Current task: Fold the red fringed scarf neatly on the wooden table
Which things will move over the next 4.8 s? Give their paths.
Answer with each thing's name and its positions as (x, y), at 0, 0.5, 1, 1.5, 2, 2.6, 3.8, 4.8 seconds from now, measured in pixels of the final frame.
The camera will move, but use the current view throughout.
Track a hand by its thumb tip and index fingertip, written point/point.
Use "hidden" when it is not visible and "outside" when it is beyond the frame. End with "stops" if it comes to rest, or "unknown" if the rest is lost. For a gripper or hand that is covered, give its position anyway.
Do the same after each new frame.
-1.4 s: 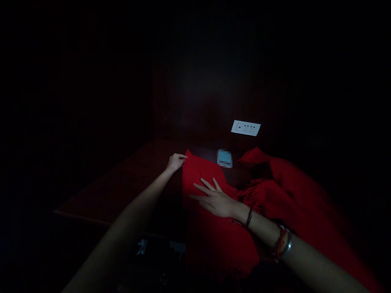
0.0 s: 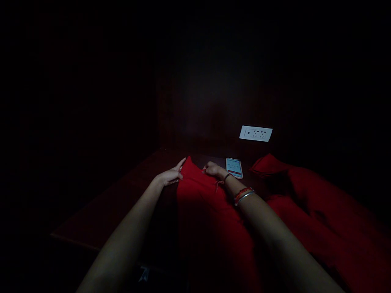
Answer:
red fringed scarf: (214, 224) (216, 226) (214, 226) (211, 224) (209, 221) (213, 223) (209, 211) (211, 217)
left hand: (184, 179)/(185, 157) (195, 178)/(186, 165) (197, 182)/(190, 169) (187, 184)/(184, 171) (187, 184)/(181, 169) (196, 186)/(193, 177) (200, 158)/(199, 151) (202, 168)/(195, 159)
right hand: (204, 172)/(203, 170) (205, 169)/(205, 168) (206, 169)/(207, 170) (200, 167)/(197, 159) (199, 157)/(195, 154) (194, 175)/(193, 169) (223, 180)/(217, 174) (213, 181)/(212, 171)

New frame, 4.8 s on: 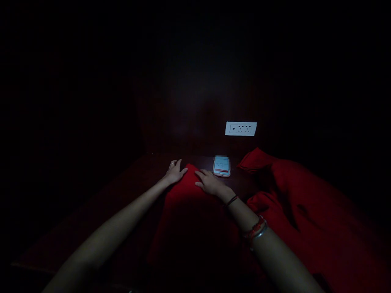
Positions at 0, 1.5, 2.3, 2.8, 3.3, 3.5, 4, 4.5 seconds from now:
red fringed scarf: (199, 220) (207, 222) (205, 218) (203, 220) (207, 220) stops
left hand: (187, 170)/(181, 161) (184, 205)/(184, 190) (187, 199)/(187, 186) (185, 199)/(187, 187) (197, 212)/(206, 205) (197, 213)/(206, 206) (196, 211)/(200, 194) (188, 202)/(191, 189)
right hand: (198, 182)/(198, 172) (189, 179)/(190, 170) (209, 171)/(209, 171) (193, 173)/(192, 166) (218, 181)/(218, 179) (219, 181)/(218, 180) (215, 177)/(215, 173) (196, 190)/(197, 178)

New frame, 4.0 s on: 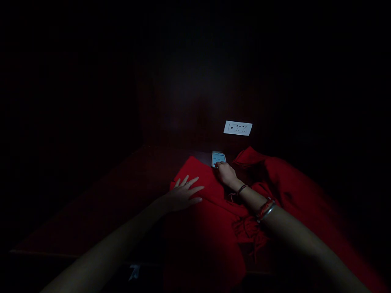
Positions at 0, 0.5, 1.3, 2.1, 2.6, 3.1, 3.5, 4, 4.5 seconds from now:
red fringed scarf: (208, 212) (209, 210) (210, 210) (211, 200) (212, 198) (211, 210) (231, 210) (227, 210) (220, 211)
left hand: (201, 199)/(202, 185) (191, 192)/(193, 181) (186, 187)/(188, 179) (179, 181)/(180, 181) (181, 179)/(184, 177) (185, 196)/(191, 189) (198, 188)/(205, 189) (194, 194)/(198, 194) (187, 193)/(190, 195)
right hand: (215, 170)/(214, 167) (198, 182)/(197, 172) (235, 182)/(236, 187) (277, 163)/(273, 167) (279, 168)/(269, 163) (222, 214)/(211, 200) (233, 200)/(228, 198) (219, 226)/(209, 212) (221, 228)/(212, 206)

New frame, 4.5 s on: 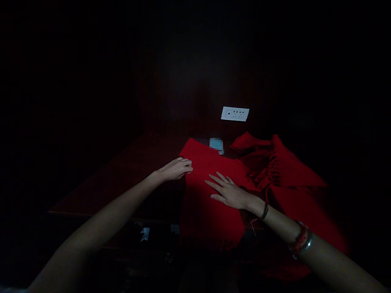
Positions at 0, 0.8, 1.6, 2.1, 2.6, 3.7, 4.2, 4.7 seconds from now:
red fringed scarf: (214, 186) (210, 185) (209, 186) (217, 186) (214, 185) (208, 179) (204, 182) (213, 185)
left hand: (185, 172)/(188, 174) (188, 178)/(194, 168) (172, 184)/(183, 182) (191, 181)/(189, 183) (185, 180)/(192, 179) (184, 182)/(187, 168) (172, 171)/(174, 168) (188, 172)/(193, 168)
right hand: (213, 197)/(206, 181) (221, 186)/(216, 174) (214, 189)/(208, 180) (229, 188)/(220, 181) (213, 191)/(206, 179) (249, 140)/(247, 130) (189, 198)/(181, 185) (223, 187)/(214, 173)

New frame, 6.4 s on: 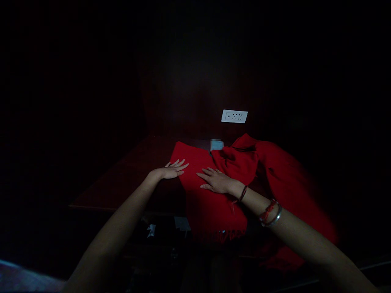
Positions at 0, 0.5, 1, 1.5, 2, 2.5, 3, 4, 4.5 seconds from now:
red fringed scarf: (215, 181) (219, 182) (216, 179) (215, 179) (215, 177) (215, 181) (212, 183) (203, 181) (204, 181)
left hand: (185, 172)/(189, 165) (186, 169)/(189, 162) (180, 164)/(184, 162) (181, 166)/(182, 160) (185, 170)/(191, 164) (185, 166)/(185, 158) (189, 168)/(191, 162) (195, 165)/(194, 157) (186, 161)/(182, 155)
right hand: (201, 186)/(197, 173) (206, 180)/(203, 168) (187, 192)/(181, 179) (189, 193)/(185, 175) (193, 192)/(187, 179) (200, 168)/(200, 158) (204, 172)/(208, 163) (219, 153)/(214, 147) (201, 172)/(204, 162)

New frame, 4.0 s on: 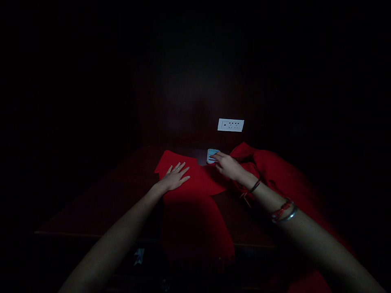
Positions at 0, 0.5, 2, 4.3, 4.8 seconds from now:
red fringed scarf: (199, 195) (200, 195) (201, 198) (203, 194) (261, 182)
left hand: (189, 177)/(189, 167) (180, 173)/(176, 166) (185, 179)/(183, 170) (178, 168)/(170, 162) (196, 164)/(193, 159)
right hand: (215, 164)/(209, 157) (196, 185)/(200, 173) (197, 185)/(199, 175) (195, 157)/(197, 155) (280, 136)/(277, 139)

